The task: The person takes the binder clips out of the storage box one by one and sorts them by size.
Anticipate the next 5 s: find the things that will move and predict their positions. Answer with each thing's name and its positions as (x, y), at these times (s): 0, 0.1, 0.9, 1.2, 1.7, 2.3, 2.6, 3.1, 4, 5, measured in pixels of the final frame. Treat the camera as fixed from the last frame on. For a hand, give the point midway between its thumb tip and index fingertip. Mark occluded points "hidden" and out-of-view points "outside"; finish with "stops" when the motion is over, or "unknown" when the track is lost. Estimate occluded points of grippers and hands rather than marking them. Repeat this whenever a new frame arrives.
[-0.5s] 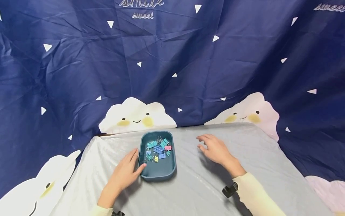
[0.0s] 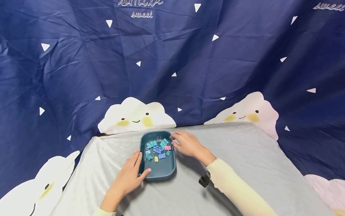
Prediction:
large teal binder clip: (164, 143) (164, 143) (162, 144) (161, 144) (160, 144) (160, 143) (161, 144) (160, 142) (170, 140) (184, 139)
right hand: (175, 140) (172, 140) (163, 138) (164, 140) (166, 142) (164, 142) (163, 141) (165, 138) (175, 136) (190, 137)

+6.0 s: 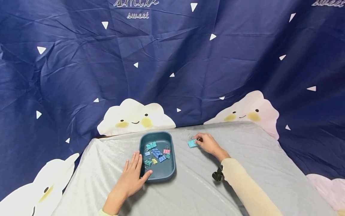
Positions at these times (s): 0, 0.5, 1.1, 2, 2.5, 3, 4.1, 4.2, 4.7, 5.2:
right hand: (198, 141) (199, 141) (199, 139) (197, 135) (183, 134) (163, 137) (154, 144) (154, 144) (156, 151) (158, 154)

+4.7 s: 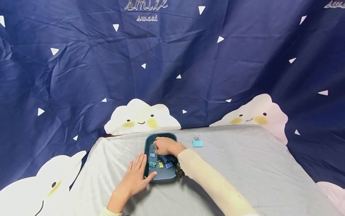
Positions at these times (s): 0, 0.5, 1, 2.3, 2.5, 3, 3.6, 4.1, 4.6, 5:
large teal binder clip: (157, 149) (160, 151) (163, 153) (164, 152) (165, 151) (169, 150) (174, 148) (182, 147) (192, 145) (199, 144)
right hand: (161, 151) (163, 154) (167, 154) (169, 148) (169, 147) (173, 145) (179, 145) (188, 144) (198, 143) (206, 142)

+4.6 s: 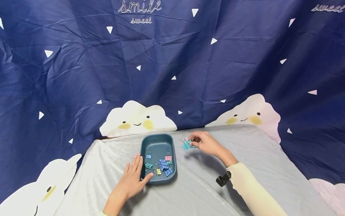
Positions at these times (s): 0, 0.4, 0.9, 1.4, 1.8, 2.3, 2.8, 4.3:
large teal binder clip: (187, 145) (194, 143) (204, 141) (209, 140) (210, 140) (209, 142) (210, 142) hidden
right hand: (193, 142) (201, 141) (211, 139) (217, 138) (218, 138) (216, 140) (218, 140) (193, 136)

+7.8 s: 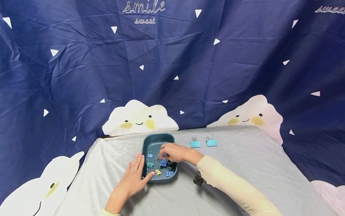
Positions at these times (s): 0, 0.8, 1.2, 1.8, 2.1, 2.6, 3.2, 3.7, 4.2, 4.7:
large blue binder clip: (163, 162) (169, 157) (174, 151) (187, 144) (195, 141) (206, 138) (219, 136) (224, 137) (225, 141) (226, 142)
right hand: (167, 158) (172, 153) (178, 147) (193, 141) (200, 139) (212, 136) (225, 133) (231, 135) (232, 137) (232, 139)

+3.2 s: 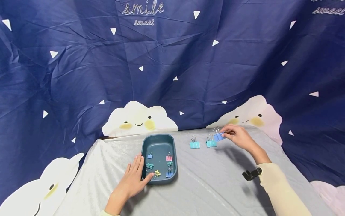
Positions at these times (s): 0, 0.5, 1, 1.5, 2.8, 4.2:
large blue binder clip: (218, 136) (223, 138) (225, 141) (225, 142) (227, 142) hidden
right hand: (225, 134) (231, 135) (232, 138) (232, 140) (234, 140) (207, 135)

